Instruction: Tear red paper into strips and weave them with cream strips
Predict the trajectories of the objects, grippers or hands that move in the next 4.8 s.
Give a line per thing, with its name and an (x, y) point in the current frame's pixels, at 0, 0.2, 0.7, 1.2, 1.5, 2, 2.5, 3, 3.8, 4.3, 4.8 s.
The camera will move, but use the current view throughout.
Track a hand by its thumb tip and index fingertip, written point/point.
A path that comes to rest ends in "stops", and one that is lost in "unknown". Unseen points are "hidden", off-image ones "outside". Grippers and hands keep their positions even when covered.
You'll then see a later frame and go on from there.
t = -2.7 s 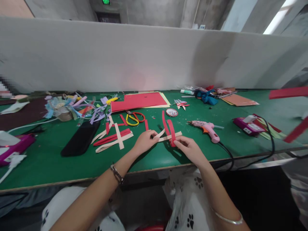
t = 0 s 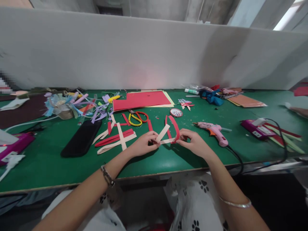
long folded red paper strip: (177, 133) (177, 137) (177, 146) (177, 147) (177, 144) (177, 141) (175, 144) (173, 145) (173, 144) (167, 144) (167, 139)
long folded cream paper strip: (162, 139) (163, 139) (163, 141) (161, 140) (161, 139) (160, 140) (159, 140) (158, 138) (157, 143) stops
left hand: (159, 145)/(160, 148) (160, 147)/(159, 149) (158, 142)/(157, 147) (155, 138)/(153, 141) (155, 137)/(154, 143) (153, 137)/(155, 136) (151, 134)/(152, 135) (148, 136)/(149, 130) (146, 134)/(149, 126) (148, 135)/(151, 128) (149, 135)/(150, 136)
right hand: (177, 141)/(176, 144) (178, 144)/(177, 146) (180, 151)/(178, 153) (180, 152)/(178, 155) (181, 147)/(179, 149) (182, 144)/(178, 144) (179, 147)/(175, 146) (177, 149)/(174, 150) (176, 145)/(172, 146) (172, 150)/(168, 148) (172, 150)/(170, 153)

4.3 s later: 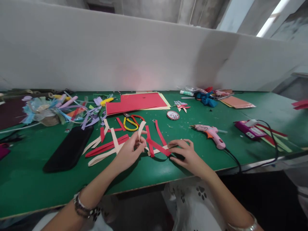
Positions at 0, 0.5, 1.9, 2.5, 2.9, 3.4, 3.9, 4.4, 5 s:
long folded red paper strip: (166, 150) (166, 145) (174, 145) (169, 146) (167, 142) (165, 141) (164, 141) (163, 140) (161, 139)
left hand: (146, 142)/(148, 134) (146, 143)/(147, 142) (147, 143)/(150, 143) (148, 145)/(149, 147) (148, 145)/(149, 148) stops
right hand: (171, 156)/(166, 154) (172, 157)/(169, 160) (173, 156)/(170, 157) (170, 157)/(171, 160) (168, 153)/(169, 157) (167, 148)/(168, 151) (165, 149)/(167, 150) (164, 149)/(166, 150) (164, 145)/(162, 150)

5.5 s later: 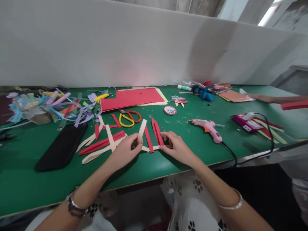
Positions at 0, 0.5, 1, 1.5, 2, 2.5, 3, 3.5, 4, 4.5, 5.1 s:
long folded red paper strip: (158, 133) (160, 135) (161, 134) (161, 135) (163, 137) (164, 137) (168, 139) (164, 141) (164, 142) (178, 138) (199, 128)
long folded cream paper strip: (145, 148) (146, 147) (144, 147) (146, 150) (148, 147) (147, 147) (148, 147) (148, 149) (153, 147) (156, 145) (158, 148)
left hand: (142, 143)/(140, 147) (144, 144)/(141, 147) (138, 143)/(138, 145) (145, 150)/(148, 142) (145, 144)/(144, 146) (145, 145)/(143, 147) (145, 145)/(143, 147) (146, 146)/(144, 149) (152, 151)/(151, 156) (152, 156)/(153, 152) (151, 150)/(151, 154)
right hand: (160, 146)/(158, 136) (161, 147)/(163, 147) (161, 147)/(163, 149) (161, 147)/(163, 151) (165, 147)/(164, 149) (166, 148)/(167, 151) (170, 148)/(168, 150) (166, 150)/(165, 152) (167, 151)/(165, 153) (182, 139)/(182, 140) (196, 132)/(196, 133)

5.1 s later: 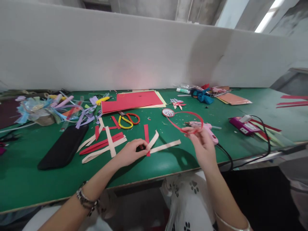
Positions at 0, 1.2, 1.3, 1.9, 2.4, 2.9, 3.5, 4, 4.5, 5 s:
long folded red paper strip: (193, 129) (163, 144) (164, 144) (168, 139) (164, 138) (157, 133) (154, 134) (153, 133) (154, 133) (152, 139)
left hand: (148, 150)/(148, 154) (157, 150)/(155, 155) (157, 150)/(155, 155) (156, 152)/(159, 148) (156, 154)/(160, 148) (149, 152)/(151, 139) (149, 155)/(150, 141) (148, 153)/(150, 144) (153, 148)/(151, 151) (151, 150)/(150, 152)
right hand: (190, 133)/(190, 135) (165, 154)/(164, 155) (164, 154)/(164, 155) (166, 151)/(165, 152) (162, 147)/(161, 148) (154, 136)/(155, 139) (152, 136)/(157, 141) (152, 136)/(159, 141) (153, 137)/(157, 142) (155, 150)/(154, 148)

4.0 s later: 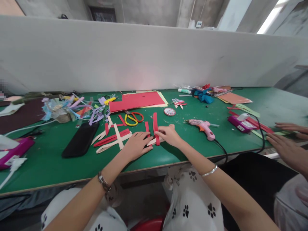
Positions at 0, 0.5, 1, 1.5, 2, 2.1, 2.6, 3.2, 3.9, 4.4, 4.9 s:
long folded red paper strip: (156, 130) (157, 129) (155, 134) (170, 126) (176, 116) (173, 118) (175, 120) (172, 131) (168, 135) (169, 133) (165, 135)
long folded cream paper strip: (152, 142) (152, 141) (159, 141) (156, 140) (157, 140) (157, 139) (157, 140) stops
left hand: (151, 147)/(153, 139) (155, 142)/(154, 145) (154, 144)/(153, 145) (154, 139)/(151, 144) (153, 139)/(150, 141) (153, 139)/(150, 141) (151, 139)/(148, 143) (151, 140)/(150, 142) (152, 142)/(151, 144) (155, 143)/(155, 145) (159, 141)/(158, 146)
right hand: (154, 131)/(161, 137) (156, 132)/(159, 137) (158, 144)/(157, 142) (170, 128)/(170, 129) (173, 118)/(175, 120) (174, 119)/(175, 121) (174, 124)/(177, 125) (173, 129)/(173, 137) (170, 134)/(167, 140) (167, 137)/(164, 140) (164, 144)/(162, 146)

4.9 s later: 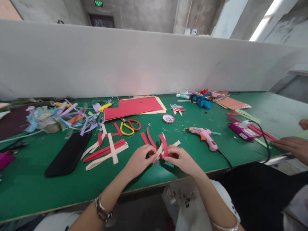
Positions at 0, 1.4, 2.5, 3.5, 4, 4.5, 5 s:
long folded red paper strip: (164, 147) (153, 144) (154, 144) (152, 144) (152, 144) (152, 144) (151, 146)
long folded cream paper strip: (158, 153) (157, 158) (165, 153) (159, 156) stops
left hand: (158, 154)/(157, 160) (152, 159)/(155, 150) (158, 158)/(159, 146) (155, 180)/(163, 157) (152, 184)/(161, 159) (150, 179)/(155, 151) (146, 192)/(154, 163)
right hand: (163, 157)/(161, 159) (154, 148)/(157, 149) (170, 147)/(169, 148) (164, 163)/(158, 150) (162, 168)/(158, 150) (163, 168)/(158, 151) (154, 158)/(151, 153)

